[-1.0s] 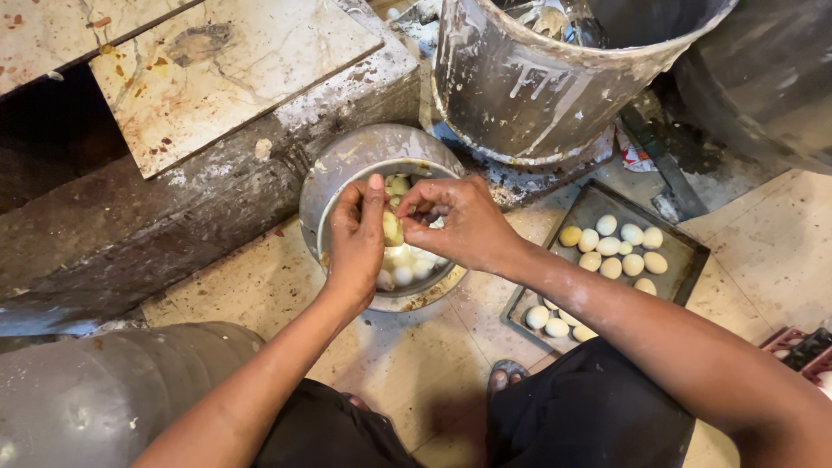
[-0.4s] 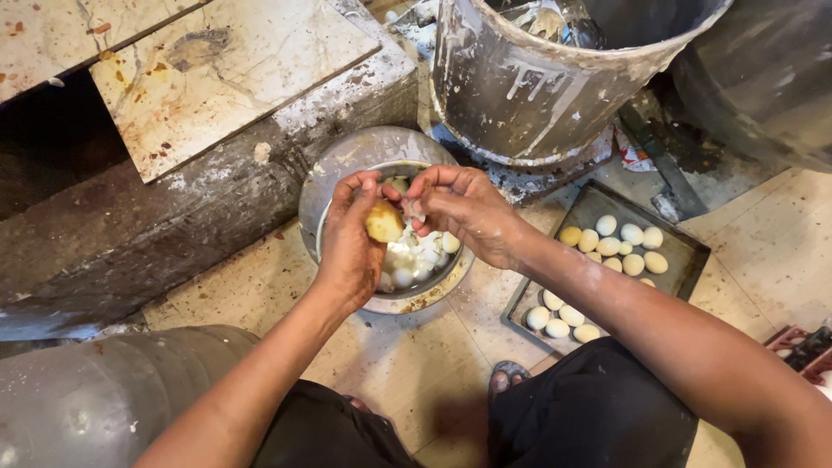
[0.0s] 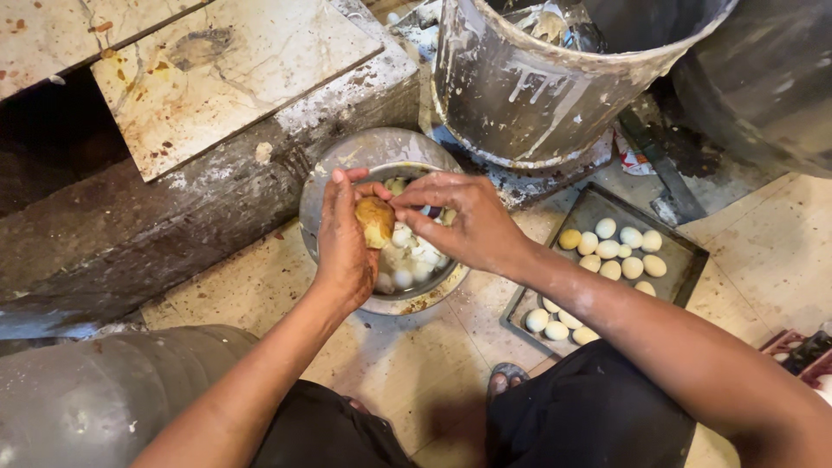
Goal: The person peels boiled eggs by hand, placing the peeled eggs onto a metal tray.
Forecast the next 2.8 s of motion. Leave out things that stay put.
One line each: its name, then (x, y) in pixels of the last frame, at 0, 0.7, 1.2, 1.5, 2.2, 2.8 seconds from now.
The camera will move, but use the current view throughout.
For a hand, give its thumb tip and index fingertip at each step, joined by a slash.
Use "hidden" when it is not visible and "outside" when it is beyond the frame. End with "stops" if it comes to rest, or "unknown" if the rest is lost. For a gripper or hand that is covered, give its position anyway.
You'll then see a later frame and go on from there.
left hand: (335, 176)/(364, 174) (349, 174)/(379, 175) (325, 175)/(367, 180) (314, 182)/(364, 171) (324, 173)/(337, 163) (325, 172)/(336, 159)
right hand: (408, 219)/(400, 204) (420, 201)/(420, 198) (415, 216)/(407, 198) (398, 243)/(393, 219) (434, 196)/(431, 187) (394, 228)/(389, 216)

